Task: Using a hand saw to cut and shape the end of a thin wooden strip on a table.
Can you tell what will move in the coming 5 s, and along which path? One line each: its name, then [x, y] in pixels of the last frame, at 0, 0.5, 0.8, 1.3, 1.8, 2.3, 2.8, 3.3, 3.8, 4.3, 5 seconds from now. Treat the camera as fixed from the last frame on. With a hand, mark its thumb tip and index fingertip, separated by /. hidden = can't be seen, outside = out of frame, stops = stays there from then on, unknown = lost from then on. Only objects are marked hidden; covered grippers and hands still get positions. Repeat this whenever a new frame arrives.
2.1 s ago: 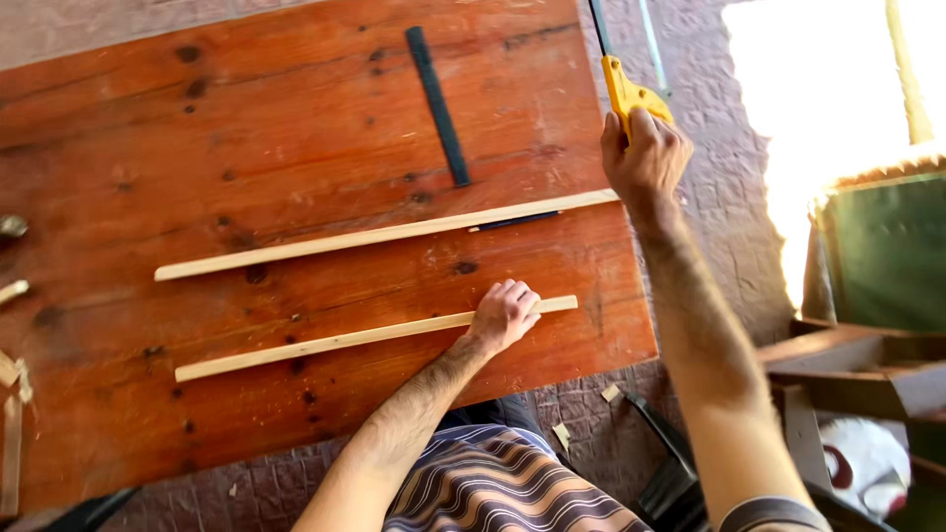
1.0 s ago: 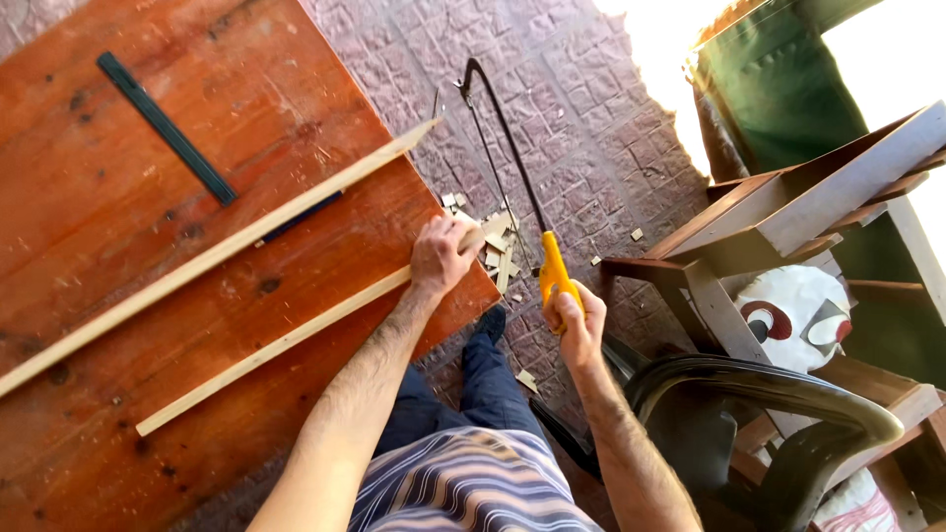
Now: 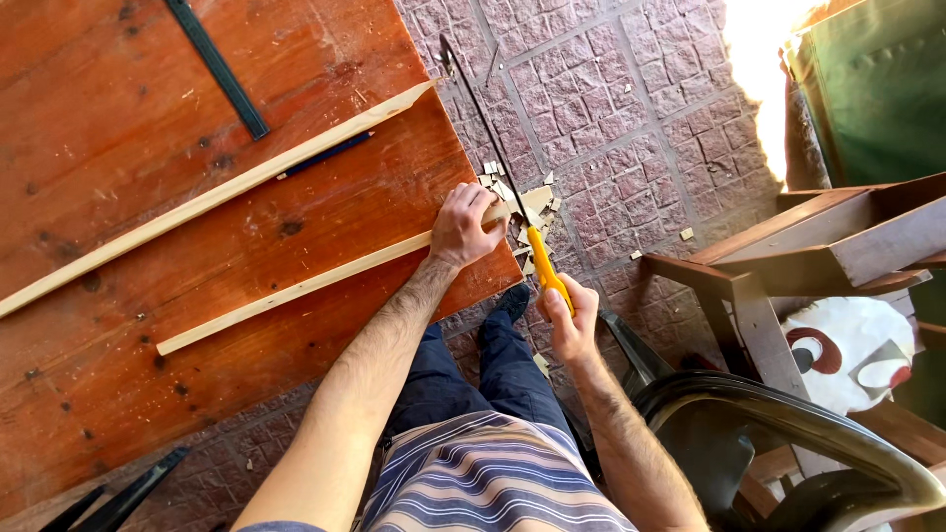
hacksaw with yellow handle: [538, 247] [547, 248] [545, 251] [544, 257] [547, 254] [539, 235] [537, 223] [544, 250] [553, 274] [541, 247] [536, 222]
right hand: [546, 288]/[542, 309] [553, 291]/[550, 314] [552, 293]/[549, 313] [549, 299]/[546, 318] [555, 298]/[551, 317] [547, 278]/[545, 299] [546, 267]/[544, 291] [552, 292]/[550, 313] [561, 314]/[556, 333] [547, 288]/[547, 311] [543, 266]/[542, 296]

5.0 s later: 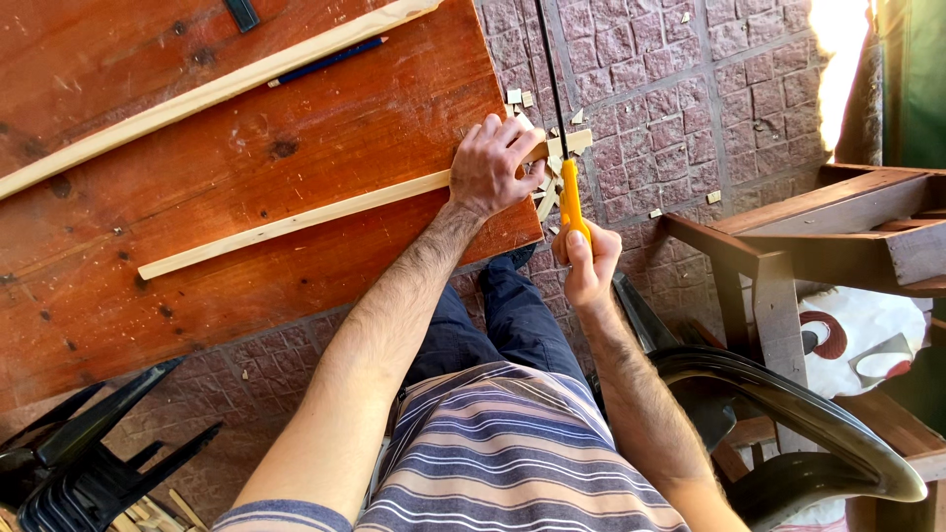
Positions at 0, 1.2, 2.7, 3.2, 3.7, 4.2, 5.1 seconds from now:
hacksaw with yellow handle: [571, 179] [579, 243] [592, 278] [577, 233] [581, 165] [591, 278] [588, 201]
right hand: [571, 231]/[563, 263] [580, 287]/[569, 308] [597, 323]/[581, 344] [580, 275]/[569, 299] [586, 213]/[575, 246] [596, 318]/[580, 336] [597, 250]/[586, 282]

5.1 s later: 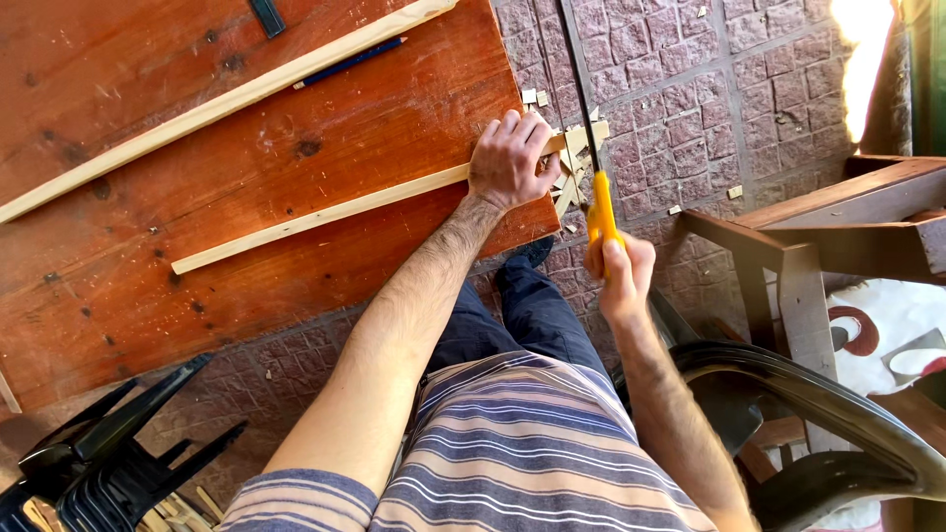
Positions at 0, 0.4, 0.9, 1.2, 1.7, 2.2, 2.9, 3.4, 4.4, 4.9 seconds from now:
hacksaw with yellow handle: [602, 191] [607, 263] [589, 160] [606, 233] [592, 169] [611, 215] [588, 147] [733, 170] [624, 196] [605, 192]
left hand: [555, 157]/[545, 144] [554, 157]/[544, 144] [553, 154]/[544, 145] [557, 154]/[546, 143] [554, 156]/[544, 142] [554, 158]/[544, 143] [555, 152]/[542, 140] [548, 148]/[543, 140] [551, 148]/[534, 119] [550, 150]/[530, 124]
right hand: [611, 239]/[601, 272] [611, 301]/[598, 322] [598, 207]/[588, 243] [612, 272]/[601, 299] [600, 218]/[590, 254] [621, 255]/[607, 283] [599, 195]/[590, 240] [720, 256]/[694, 267] [634, 253]/[618, 276] [616, 247]/[602, 271]

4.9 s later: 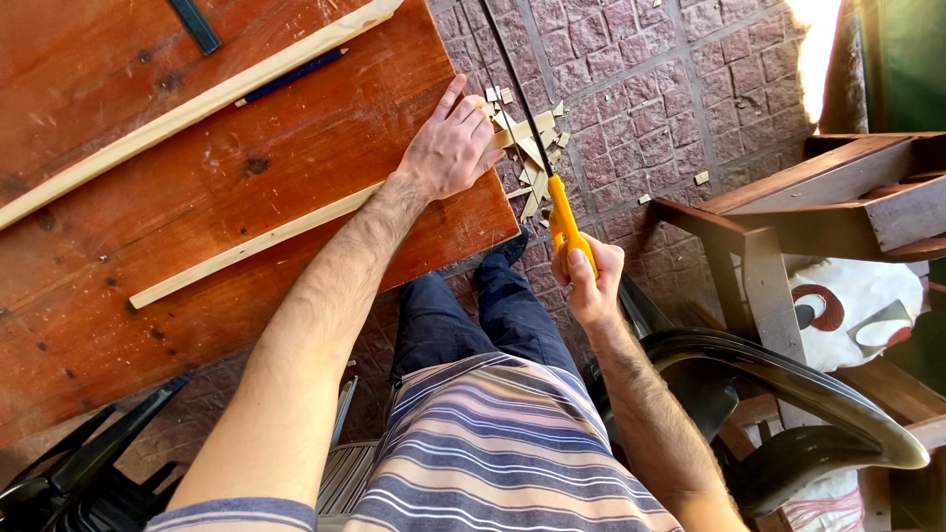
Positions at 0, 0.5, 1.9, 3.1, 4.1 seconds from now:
hacksaw with yellow handle: [559, 197] [554, 208] [554, 189] [567, 224] [574, 217]
right hand: [572, 251]/[563, 274] [568, 262]/[560, 285] [558, 238]/[550, 248] [574, 274]/[569, 294] [579, 270]/[580, 296]

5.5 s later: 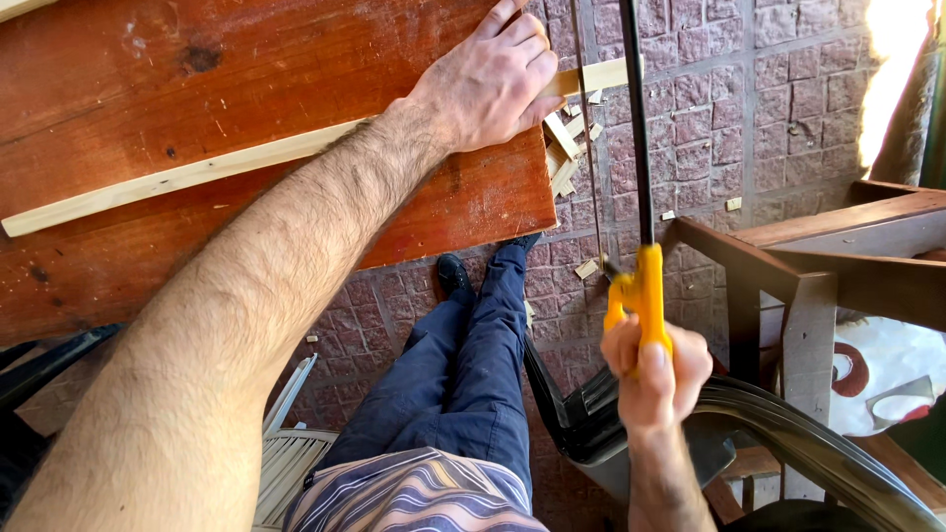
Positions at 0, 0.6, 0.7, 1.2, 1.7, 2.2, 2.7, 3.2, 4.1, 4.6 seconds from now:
hacksaw with yellow handle: [650, 267] [642, 278] [637, 201] [646, 239] [641, 285] [642, 284] [632, 205] [627, 139] [629, 252] [621, 281]
right hand: [648, 339]/[630, 369] [643, 346]/[626, 377] [643, 272]/[623, 319] [648, 307]/[627, 350] [642, 346]/[621, 383] [644, 336]/[615, 378] [647, 289]/[606, 328] [644, 232]/[606, 280] [641, 310]/[608, 350] [635, 332]/[602, 363]

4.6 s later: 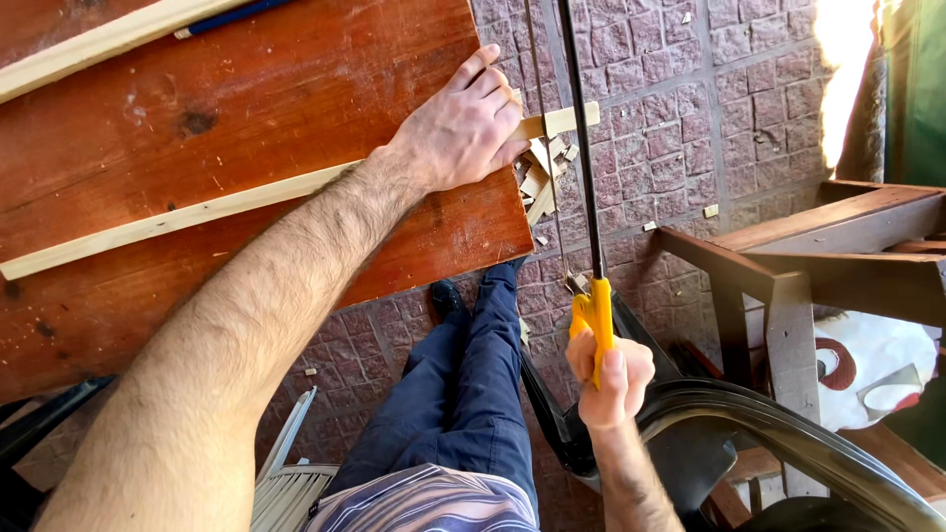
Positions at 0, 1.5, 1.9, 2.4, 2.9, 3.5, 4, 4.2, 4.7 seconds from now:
hacksaw with yellow handle: [600, 297] [601, 173] [607, 199] [603, 260] [598, 303] [596, 302] [602, 266] [602, 280] [616, 163]
left hand: [530, 142]/[511, 106] [529, 136]/[512, 107] [530, 135]/[509, 114] [527, 131]/[506, 107] [524, 127]/[501, 105] [528, 129]/[503, 108] [531, 129]/[507, 111] [534, 124]/[510, 106] [532, 118]/[510, 98]
right hand: [616, 344]/[590, 375] [614, 247]/[585, 283] [616, 268]/[579, 296] [612, 314]/[585, 338] [605, 346]/[580, 363] [599, 343]/[574, 359] [603, 312]/[583, 331] [603, 326]/[583, 340] [617, 242]/[591, 263]

